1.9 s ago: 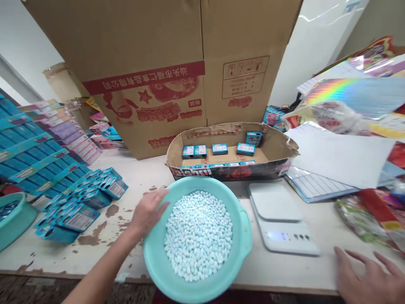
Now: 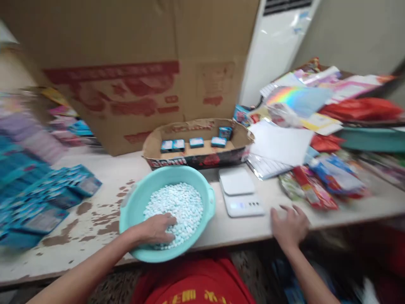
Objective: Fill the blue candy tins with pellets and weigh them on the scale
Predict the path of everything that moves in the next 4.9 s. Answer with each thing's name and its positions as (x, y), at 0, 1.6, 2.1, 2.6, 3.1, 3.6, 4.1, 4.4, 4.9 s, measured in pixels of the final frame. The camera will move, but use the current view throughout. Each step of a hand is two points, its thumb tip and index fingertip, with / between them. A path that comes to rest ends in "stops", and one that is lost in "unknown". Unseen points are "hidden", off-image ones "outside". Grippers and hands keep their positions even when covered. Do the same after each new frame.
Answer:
blue candy tin: (218, 142) hidden hidden (201, 166) (202, 188) (183, 208) (178, 208) (176, 209) (175, 207)

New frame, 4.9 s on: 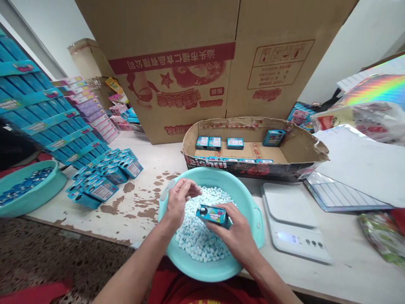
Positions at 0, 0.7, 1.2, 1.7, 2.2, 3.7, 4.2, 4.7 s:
blue candy tin: (213, 215) (224, 209) (216, 217) (215, 217) (212, 217) (291, 194) stops
blue candy tin: (248, 160) (248, 160) (248, 160) (248, 160) (248, 160) (248, 160) (246, 164) (248, 140)
left hand: (191, 181)/(195, 188) (206, 250)/(212, 243) (201, 184)/(198, 188) (203, 182)/(203, 191) (201, 185)/(205, 193) (206, 257)/(212, 242) (200, 237)/(199, 237) (188, 192)/(189, 195)
right hand: (209, 220)/(212, 209) (219, 210)/(224, 201) (211, 219)/(213, 210) (209, 221)/(210, 211) (208, 224)/(210, 212) (299, 174)/(323, 168) (238, 157)/(241, 156) (248, 143)/(249, 135)

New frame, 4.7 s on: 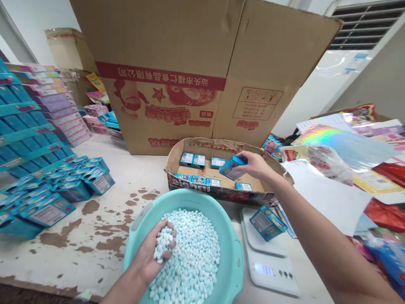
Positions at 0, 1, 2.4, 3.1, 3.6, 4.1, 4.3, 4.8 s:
blue candy tin: (233, 167) (199, 234) (190, 249) (209, 234) (209, 238) (193, 250) stops
left hand: (168, 220)/(169, 224) (184, 222)/(180, 225) (188, 212)/(187, 222) (190, 289)/(182, 254) (192, 281)/(193, 270) (182, 212)/(178, 215) (184, 211)/(181, 211) (189, 210)/(186, 217)
right hand: (232, 170)/(234, 162) (194, 245)/(204, 234) (191, 259)/(193, 247) (206, 240)/(210, 230) (207, 246)/(211, 233) (193, 261)/(193, 246) (190, 262)/(192, 246) (190, 263)/(190, 247)

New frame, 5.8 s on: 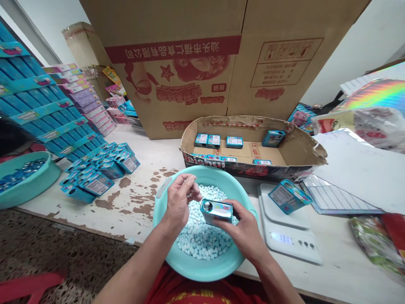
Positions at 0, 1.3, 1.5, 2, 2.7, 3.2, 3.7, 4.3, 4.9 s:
blue candy tin: (289, 196) (289, 196) (289, 196) (289, 196) (289, 196) (289, 196) (290, 194) (223, 213) (219, 214)
blue candy tin: (216, 212) (229, 217) (211, 217) (208, 215) (316, 246) (276, 253) stops
left hand: (197, 177)/(196, 181) (196, 200)/(195, 198) (193, 179)/(192, 187) (192, 176)/(193, 194) (184, 190)/(186, 194) (188, 192)/(190, 194) (189, 193)/(189, 194) (207, 169)/(206, 185) (216, 174)/(212, 188)
right hand: (214, 217)/(217, 205) (226, 222)/(231, 212) (211, 224)/(212, 213) (206, 223)/(208, 211) (306, 247)/(319, 243) (269, 260)/(279, 249) (290, 196)/(303, 193) (225, 222)/(225, 208) (221, 222)/(219, 210)

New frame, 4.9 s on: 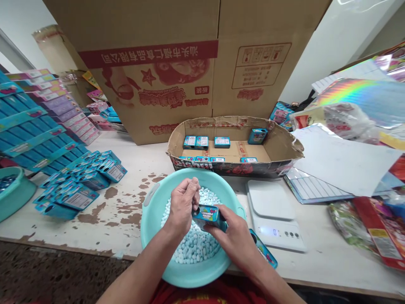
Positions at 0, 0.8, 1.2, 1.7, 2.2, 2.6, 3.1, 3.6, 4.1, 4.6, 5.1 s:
blue candy tin: (208, 216) (277, 192) (277, 191) (277, 191) (278, 192) (280, 195) (205, 222) (202, 221) (247, 206) (278, 193) (277, 192)
left hand: (200, 177)/(198, 191) (189, 225)/(191, 218) (189, 228)/(192, 221) (190, 228)/(193, 220) (185, 241)/(191, 229) (189, 233)/(190, 232) (179, 179)/(180, 195) (183, 182)/(184, 196) (183, 216)/(186, 211) (185, 227)/(190, 219) (186, 227)/(190, 220)
right hand: (209, 224)/(207, 212) (277, 191)/(285, 189) (322, 219)/(330, 219) (311, 214)/(317, 213) (282, 196)/(295, 193) (278, 196)/(287, 195) (206, 226)/(206, 219) (202, 226)/(201, 217) (247, 210)/(250, 202) (276, 194)/(282, 194) (323, 219)/(324, 217)

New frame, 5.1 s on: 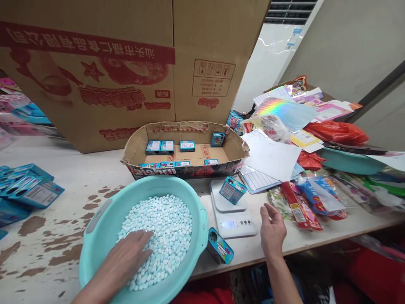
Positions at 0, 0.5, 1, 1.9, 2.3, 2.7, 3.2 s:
blue candy tin: (232, 190) (232, 190) (226, 186) (108, 205) (37, 217) stops
blue candy tin: (220, 247) (220, 247) (220, 247) (221, 248) (240, 210) (232, 190) (232, 190)
left hand: (147, 246)/(152, 237) (148, 247)/(153, 236) (150, 237)/(154, 216) unknown
right hand: (263, 206)/(265, 204) (260, 208)/(263, 206) (222, 193)/(227, 188) (216, 253)/(222, 239) (238, 213)/(243, 209) (245, 194)/(251, 188) (267, 211)/(269, 209)

